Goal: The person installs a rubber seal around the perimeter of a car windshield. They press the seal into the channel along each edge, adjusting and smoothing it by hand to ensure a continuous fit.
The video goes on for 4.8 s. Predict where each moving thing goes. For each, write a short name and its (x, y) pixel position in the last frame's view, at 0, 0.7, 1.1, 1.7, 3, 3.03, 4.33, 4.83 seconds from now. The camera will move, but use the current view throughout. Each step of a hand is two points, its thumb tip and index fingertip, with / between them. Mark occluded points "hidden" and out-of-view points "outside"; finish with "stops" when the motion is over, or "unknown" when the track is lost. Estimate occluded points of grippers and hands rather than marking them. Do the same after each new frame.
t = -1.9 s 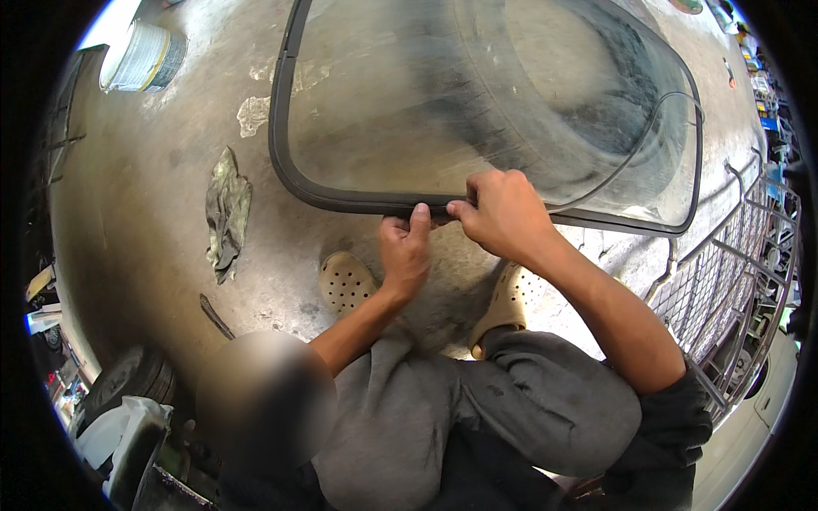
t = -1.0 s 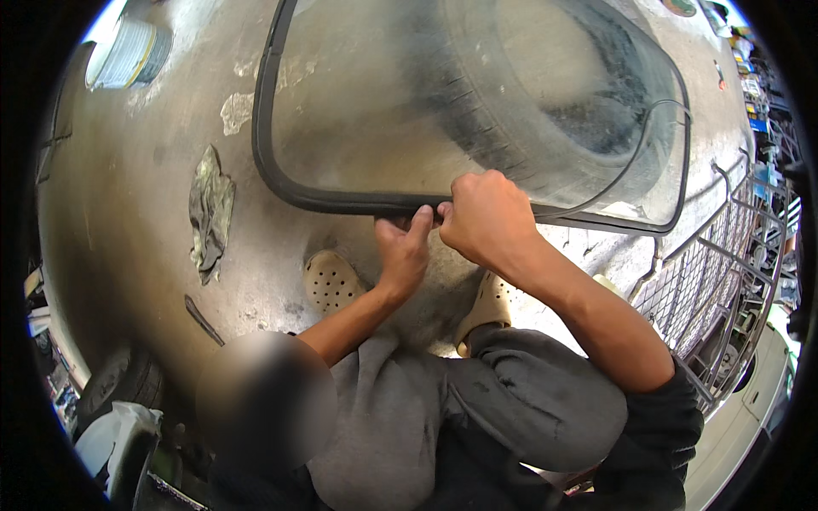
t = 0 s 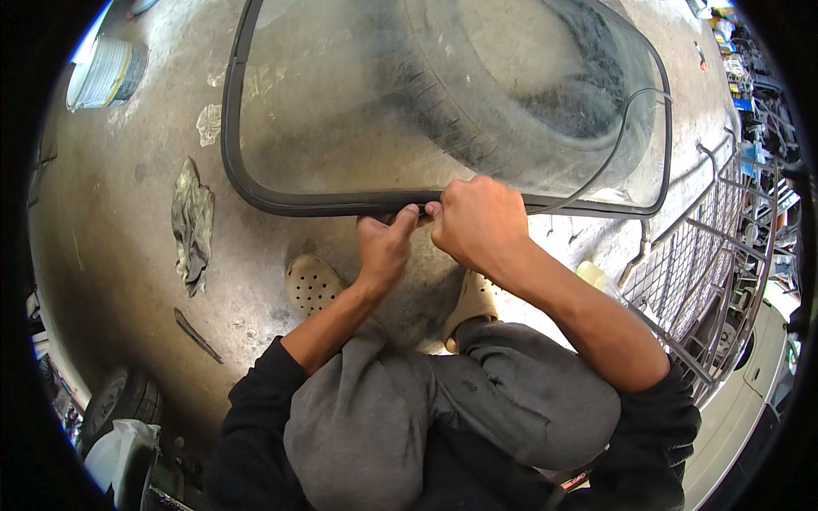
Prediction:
car windshield with black rubber seal: (465, 84) (470, 82) (470, 86) (466, 79) (458, 92) (457, 88) (465, 69) (471, 67)
left hand: (412, 204)/(416, 197) (432, 205)/(441, 193) (433, 205)/(444, 199) (423, 202)/(438, 199) (337, 204)/(339, 196) (336, 202)/(338, 194) (221, 116)/(236, 115) (235, 74)/(245, 78)
right hand: (431, 208)/(457, 215) (462, 202)/(478, 208) (457, 209)/(479, 212) (473, 202)/(505, 204) (501, 210)/(521, 213) stops

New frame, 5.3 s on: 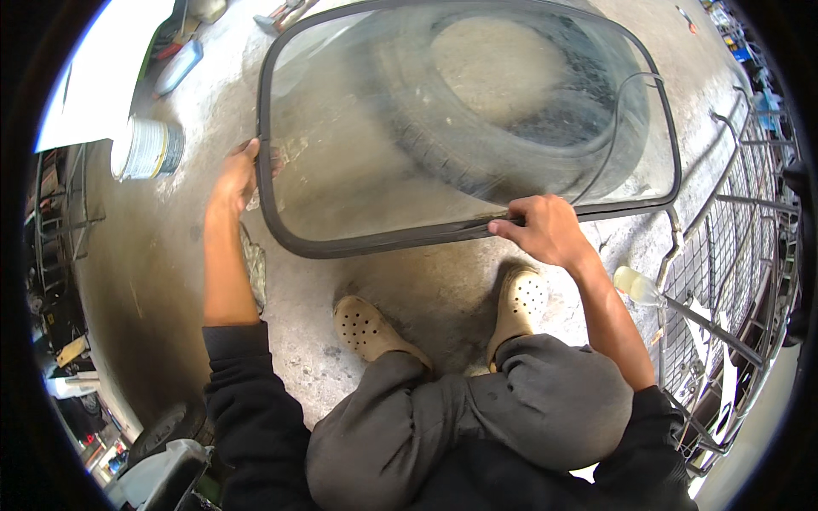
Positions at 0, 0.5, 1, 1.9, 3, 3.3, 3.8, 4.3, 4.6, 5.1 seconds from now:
car windshield with black rubber seal: (473, 112) (489, 113) (473, 122) (454, 130) (481, 123) (487, 119) (459, 113) (449, 126) (442, 136) (446, 136)
thin gray cord: (612, 138) (617, 150) (620, 155) (604, 139) (612, 147) (612, 143) (609, 137) (602, 158) (601, 173) (607, 163)
left hand: (254, 139)/(269, 143) (421, 259)/(426, 238) (422, 247)/(432, 235) (434, 244)/(441, 235) (465, 319)/(461, 303) (485, 271)/(478, 250) (453, 236)/(455, 225) (461, 230)/(462, 224) (462, 234)/(468, 230) (469, 235)/(462, 229)
right hand: (493, 225)/(519, 228) (490, 230)/(507, 229) (489, 230)/(513, 237) (497, 226)/(512, 224) (501, 232)/(516, 221) (484, 223)/(500, 216) (478, 228)/(499, 215) (482, 224)/(506, 220) (482, 234)/(505, 238) (487, 231)/(514, 234)

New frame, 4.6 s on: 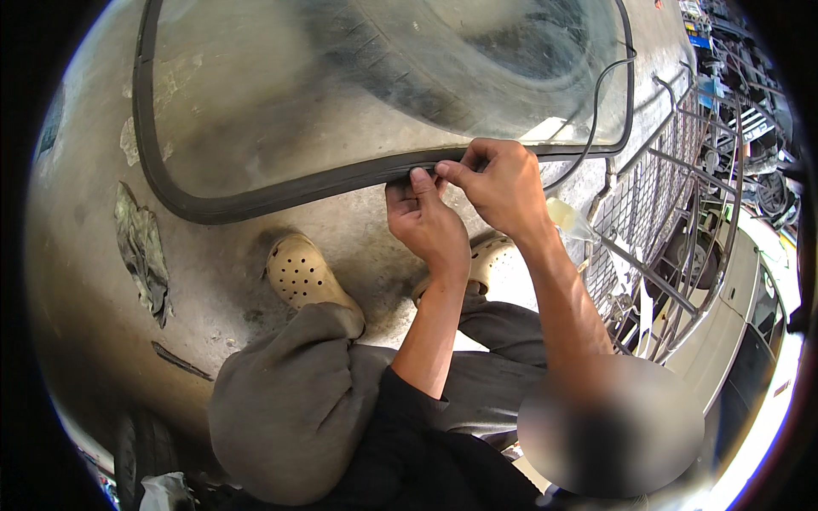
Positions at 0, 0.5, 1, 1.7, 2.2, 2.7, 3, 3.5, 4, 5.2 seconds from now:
car windshield with black rubber seal: (399, 46) (400, 47) (400, 47) (413, 37) (412, 36) (416, 35) (410, 39) (428, 33) (415, 32) (418, 38)
thin gray cord: (593, 125) (598, 110) (595, 97) (613, 112) (621, 120) (616, 108) (615, 116) (625, 109) (616, 125) (617, 115)
left hand: (415, 169)/(419, 163) (421, 170)/(407, 160) (412, 165)/(400, 152) (432, 165)/(401, 154) (429, 164)/(404, 152) (461, 160)/(448, 152) (456, 163)/(442, 155) (459, 160)/(440, 153) (470, 161)/(461, 155) (425, 157)/(407, 152)
right hand: (442, 170)/(465, 174) (444, 166)/(475, 171) (469, 160)/(486, 158) (467, 165)/(485, 165) (463, 167)/(482, 165) (492, 166)/(505, 161) (483, 172)/(501, 173) (497, 167)/(508, 160) (486, 162)/(503, 159) (481, 169)/(492, 159)

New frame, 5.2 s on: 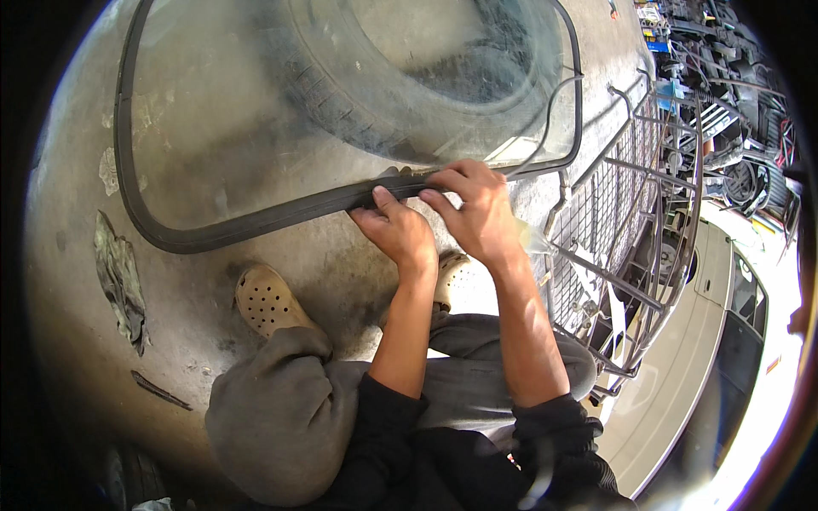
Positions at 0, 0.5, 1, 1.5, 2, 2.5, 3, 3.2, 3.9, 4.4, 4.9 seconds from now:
car windshield with black rubber seal: (364, 74) (360, 67) (363, 63) (383, 62) (381, 58) (376, 53) (375, 51) (382, 53) (376, 54) (377, 56) (387, 54)
left hand: (374, 187)/(359, 182) (389, 188)/(360, 184) (417, 190)/(410, 183) (427, 188)/(421, 176) (431, 187)/(427, 179) (376, 168)/(385, 164) (364, 165)/(370, 154) (386, 170)/(384, 158) (411, 180)/(407, 174) (415, 183)/(400, 172) (350, 165)/(345, 153)
right hand: (426, 195)/(436, 184) (420, 189)/(441, 176) (500, 222)/(479, 216) (510, 191)/(499, 165) (528, 163)/(505, 142) (529, 155)/(524, 152) (533, 179)/(504, 158) (547, 175)/(525, 147) (537, 160)/(516, 148) (537, 157)/(514, 156) (561, 144)/(558, 144)

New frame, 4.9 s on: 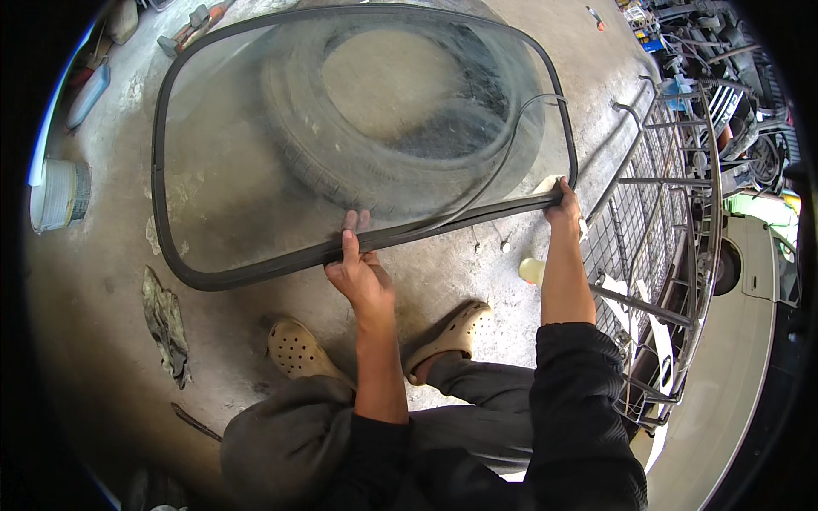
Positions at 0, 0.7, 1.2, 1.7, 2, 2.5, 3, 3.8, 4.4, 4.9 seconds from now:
car windshield with black rubber seal: (373, 125) (362, 124) (363, 129) (354, 137) (346, 142) (344, 137) (353, 142) (355, 138) (353, 151) (364, 132)
thin gray cord: (505, 156) (505, 156) (516, 180) (521, 197) (512, 201) (509, 196) (516, 187) (524, 183) (523, 198) (535, 183)
left hand: (345, 230)/(345, 220) (321, 238)/(311, 225) (386, 239)/(388, 225) (392, 242)/(391, 224) (391, 244)/(392, 228) (391, 235)/(394, 230) (406, 236)/(385, 224) (406, 234)/(385, 225) (424, 239)/(408, 237) (426, 234)/(411, 228)
right hand: (562, 174)/(559, 176) (553, 183)/(583, 174) (428, 241)/(436, 231) (411, 235)/(423, 234) (408, 239)/(427, 242) (407, 239)/(426, 236) (432, 236)/(441, 234) (436, 229)/(459, 215) (450, 241)/(463, 243) (462, 236)/(473, 230)

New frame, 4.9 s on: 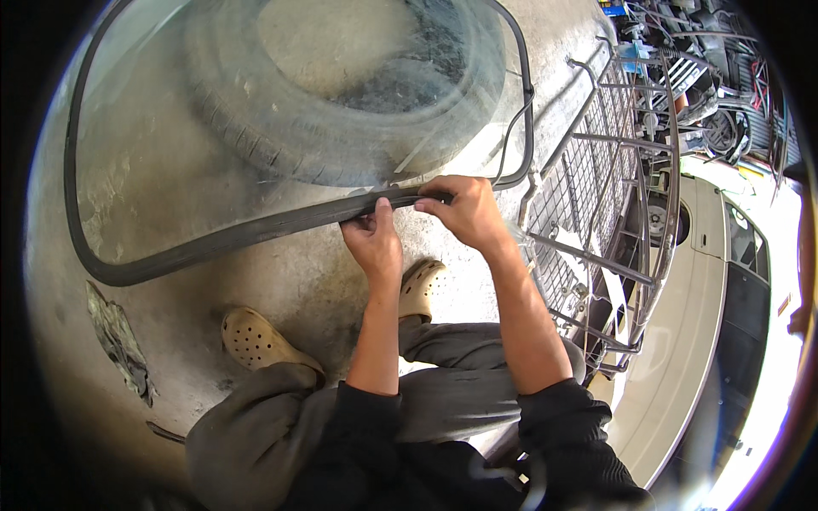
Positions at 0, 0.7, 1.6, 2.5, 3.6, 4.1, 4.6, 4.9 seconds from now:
thin gray cord: (505, 143) (503, 151) (508, 139) (515, 147) (522, 156) (521, 154) (530, 146) (531, 139)
left hand: (378, 198)/(360, 191) (396, 199)/(392, 198) (412, 197)/(406, 191) (420, 196)/(416, 189) (435, 193)/(429, 188) (436, 196)/(435, 192) (440, 193)/(438, 192) (443, 187)/(437, 186)
right hand: (419, 199)/(430, 192) (419, 200)/(426, 197) (439, 195)/(448, 190) (455, 194)/(458, 189) (453, 190)/(464, 186) (456, 191)/(466, 191) (454, 189)/(484, 189) (474, 191)/(477, 192)

